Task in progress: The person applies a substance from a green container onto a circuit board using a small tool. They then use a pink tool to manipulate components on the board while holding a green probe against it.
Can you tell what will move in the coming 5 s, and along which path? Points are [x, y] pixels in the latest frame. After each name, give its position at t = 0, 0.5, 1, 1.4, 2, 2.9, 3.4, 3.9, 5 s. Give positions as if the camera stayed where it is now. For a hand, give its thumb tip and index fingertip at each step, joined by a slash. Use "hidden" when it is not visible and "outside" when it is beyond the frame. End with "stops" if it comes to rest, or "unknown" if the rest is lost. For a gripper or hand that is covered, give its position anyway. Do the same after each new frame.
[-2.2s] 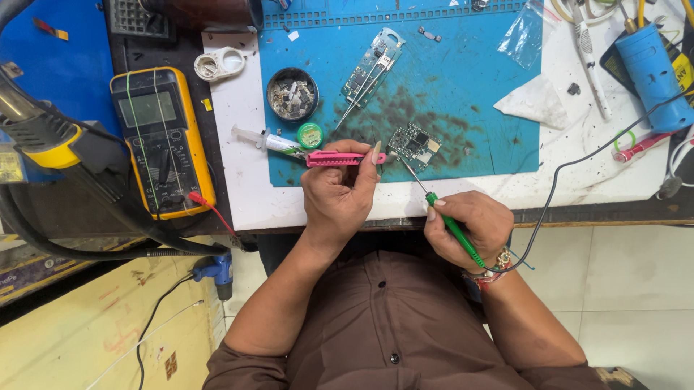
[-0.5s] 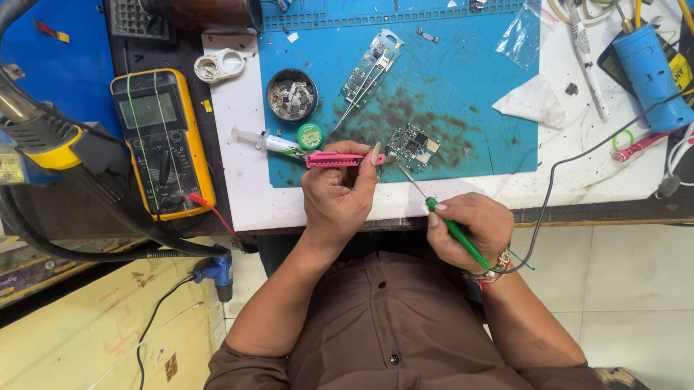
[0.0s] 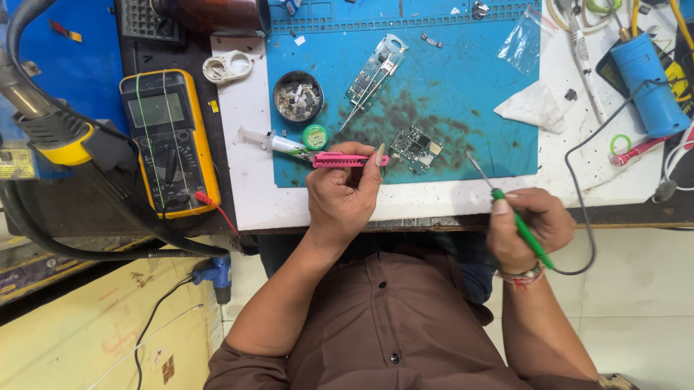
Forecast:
green soldering iron: [514, 214] [528, 214] [453, 217] stops
right hand: [503, 197]/[513, 197] [519, 201]/[527, 200] [441, 204]/[451, 200] [438, 205]/[448, 201] stops

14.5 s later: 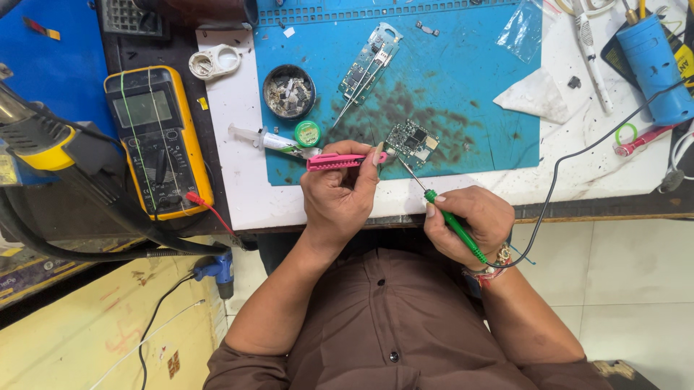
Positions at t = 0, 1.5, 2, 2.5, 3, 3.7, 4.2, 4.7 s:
green soldering iron: [446, 214] [447, 214] [483, 191] [469, 203] [508, 202] [450, 219] stops
left hand: [378, 154]/[372, 147] [376, 154]/[372, 147] [378, 156]/[372, 149] [374, 155]/[368, 148] [363, 155]/[356, 146] [364, 157]/[360, 150] stops
right hand: [434, 201]/[442, 198] [435, 201]/[443, 198] [470, 176]/[480, 171] [459, 195]/[460, 188] [490, 189]/[489, 185] [436, 209]/[445, 201] stops

